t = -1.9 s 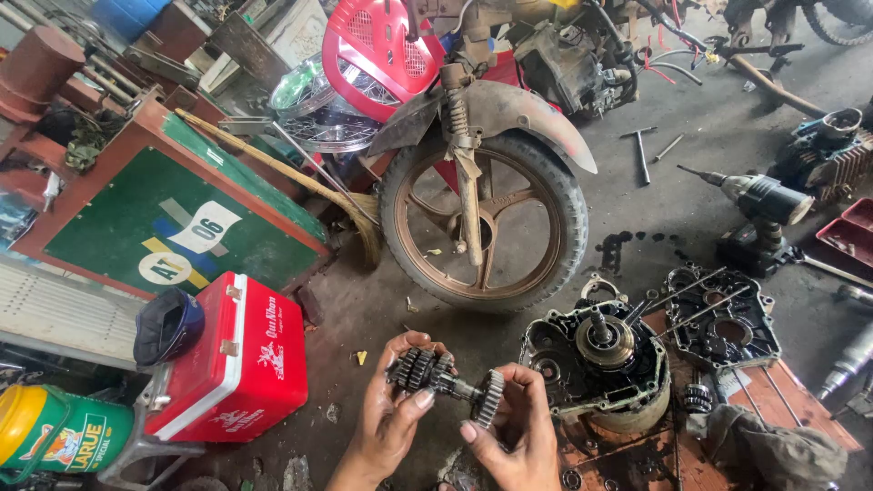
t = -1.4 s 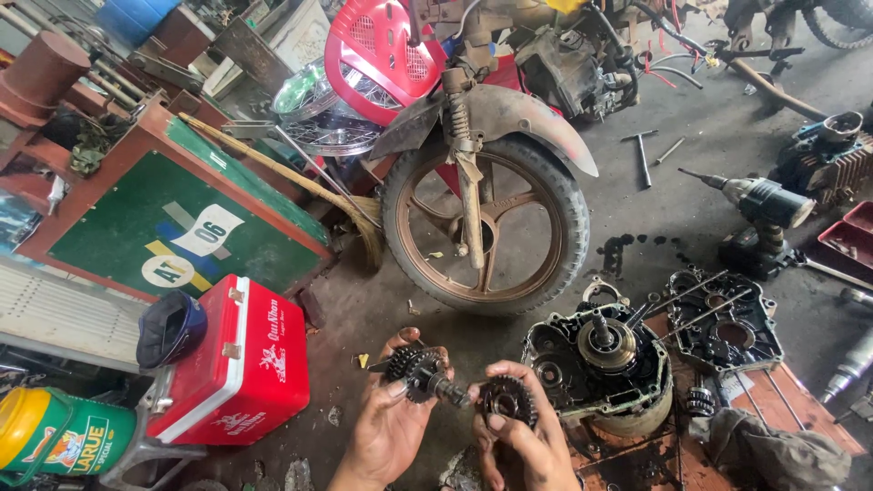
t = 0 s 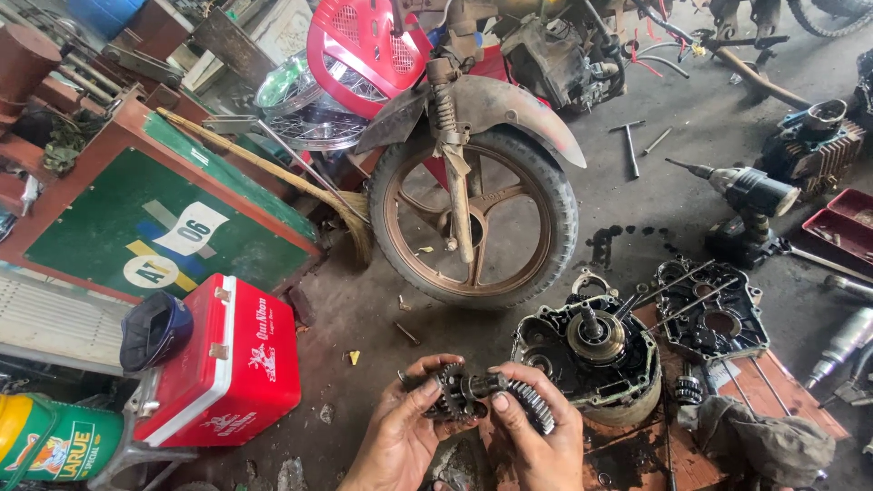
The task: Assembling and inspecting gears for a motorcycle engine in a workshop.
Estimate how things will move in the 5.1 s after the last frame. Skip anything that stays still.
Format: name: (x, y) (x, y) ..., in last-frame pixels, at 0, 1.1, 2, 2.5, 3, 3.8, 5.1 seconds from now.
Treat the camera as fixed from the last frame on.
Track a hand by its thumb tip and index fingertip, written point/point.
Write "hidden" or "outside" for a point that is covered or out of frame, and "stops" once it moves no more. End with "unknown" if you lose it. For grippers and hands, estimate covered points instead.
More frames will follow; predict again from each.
steel transmission shaft with gear: (471, 389) (440, 428) (441, 440) (437, 449) (431, 447) (421, 441) (377, 421)
large steel gear: (529, 405) (505, 409) (501, 416) (494, 426) (493, 416) (490, 414) (509, 422)
small gear cluster with shift fork: (447, 390) (432, 409) (429, 414) (422, 421) (419, 418) (415, 413) (369, 408)
left hand: (435, 386)/(455, 360) (410, 396)/(450, 367) (414, 417)/(446, 371) (413, 440)/(438, 380) (404, 435)/(432, 376) (390, 424)/(430, 363) (336, 405)/(368, 353)
right hand: (495, 402)/(497, 378) (467, 423)/(473, 384) (461, 433)/(472, 387) (460, 460)/(465, 399) (510, 427)/(474, 386) (519, 378)/(458, 366) (488, 436)/(483, 448)

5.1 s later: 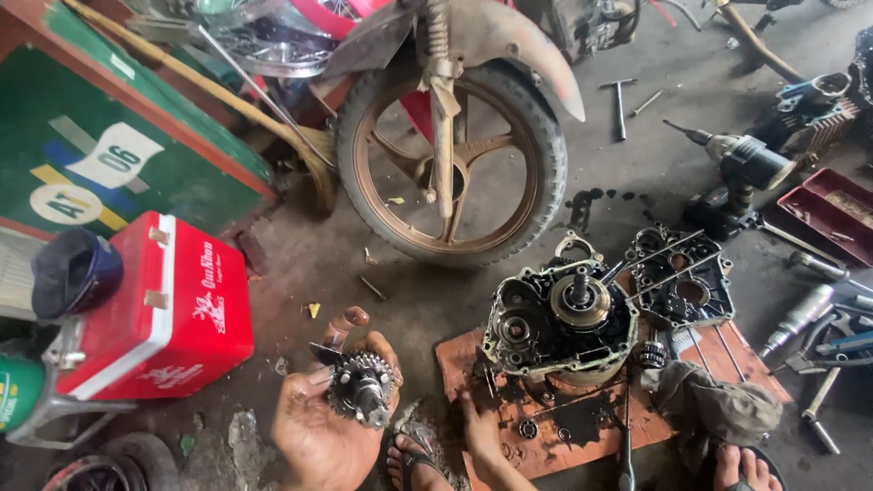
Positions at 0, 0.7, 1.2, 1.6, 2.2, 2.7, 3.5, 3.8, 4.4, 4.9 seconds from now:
steel transmission shaft with gear: (367, 393) (363, 393) (380, 389) (390, 374) (398, 401) (427, 396) (429, 389) (435, 390) (457, 386) (445, 387)
small gear cluster with shift fork: (357, 378) (347, 377) (363, 375) (361, 375) (374, 398) (390, 387) (391, 363) (398, 365) (406, 372) (371, 361)
left hand: (318, 374)/(357, 313) (318, 371)/(353, 314) (331, 367)/(367, 313) (351, 368)/(373, 334) (377, 363)/(405, 386) (387, 380)/(410, 370) (377, 364)/(417, 341) (388, 365)/(409, 340) (371, 350)/(414, 347) (382, 365)/(405, 344)
right hand: (466, 396)/(459, 407) (502, 397)/(512, 410) (511, 407)/(508, 388) (475, 414)/(474, 407) (397, 403)/(394, 366) (410, 431)/(423, 368) (412, 431)/(440, 368) (426, 430)/(445, 374) (447, 414)/(460, 362) (446, 423)/(446, 374)

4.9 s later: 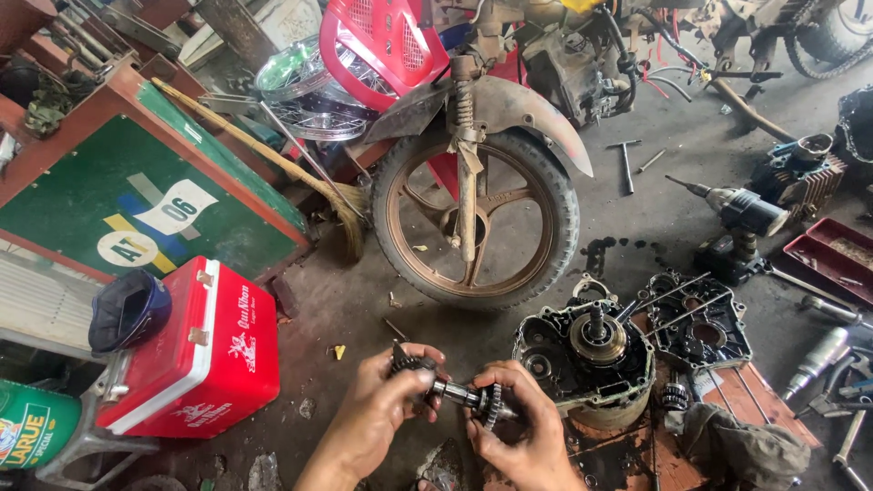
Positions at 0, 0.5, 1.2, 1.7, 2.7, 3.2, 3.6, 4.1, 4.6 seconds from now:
steel transmission shaft with gear: (475, 400) (501, 392) (558, 358) (539, 374) (464, 351) (582, 411) (642, 442) (766, 391) (764, 378)
small gear cluster with shift fork: (413, 378) (425, 385) (465, 418) hidden hidden hidden hidden hidden hidden
grey shop rag: (743, 446) (743, 446) (743, 446) (743, 446) (743, 446) (736, 428) (713, 451) (751, 444) (751, 444)
left hand: (423, 380)/(440, 363) (424, 386)/(443, 369) (469, 419)/(470, 401) (488, 427)/(482, 397) (429, 354)/(433, 338) unknown
right hand: (476, 432)/(475, 388) (495, 422)/(499, 375) (554, 384)/(558, 348) (538, 399)/(536, 358) (535, 371)/(490, 304) (772, 470)/(735, 422) outside (847, 403)/(841, 383) (865, 396)/outside

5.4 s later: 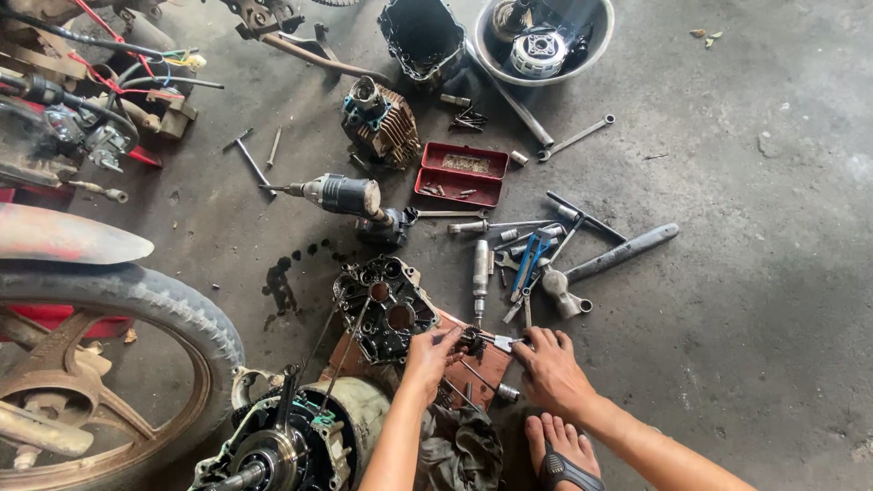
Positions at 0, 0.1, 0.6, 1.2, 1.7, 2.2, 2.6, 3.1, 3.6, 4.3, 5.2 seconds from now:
left hand: (459, 331)/(461, 335) (460, 331)/(463, 335) (465, 335)/(465, 336) (469, 336)/(467, 335) stops
right hand: (530, 375)/(515, 347) (528, 370)/(513, 344) (527, 359)/(514, 344) (526, 353)/(518, 342) stops

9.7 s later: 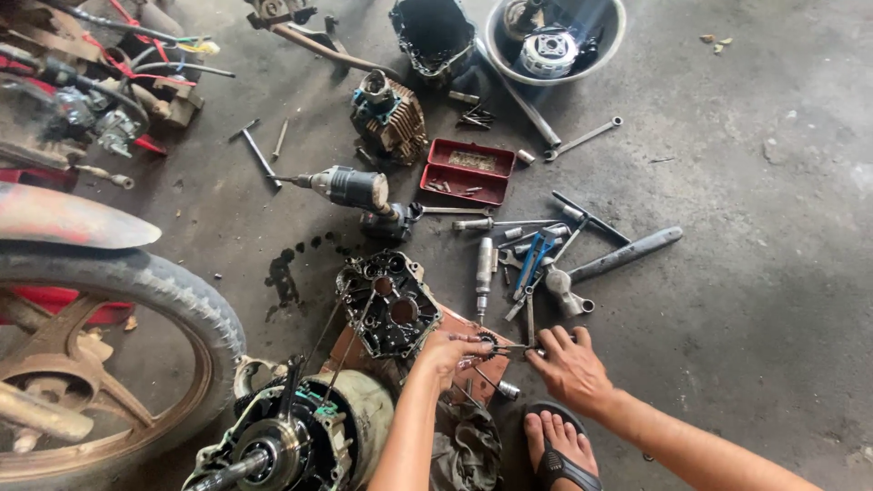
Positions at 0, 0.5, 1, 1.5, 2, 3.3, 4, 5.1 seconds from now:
left hand: (486, 349)/(480, 346) (492, 375)/(481, 355) (497, 376)/(482, 358) (488, 342)/(485, 339) (489, 347)/(486, 344) (488, 340)/(481, 339) (479, 355)/(470, 345) (503, 380)/(490, 362)
right hand: (542, 367)/(531, 349) (537, 376)/(539, 361) (535, 377)/(523, 344) (531, 360)/(523, 328) (534, 357)/(523, 328) (531, 351)/(521, 321) (524, 367)/(519, 339) (538, 378)/(527, 346)

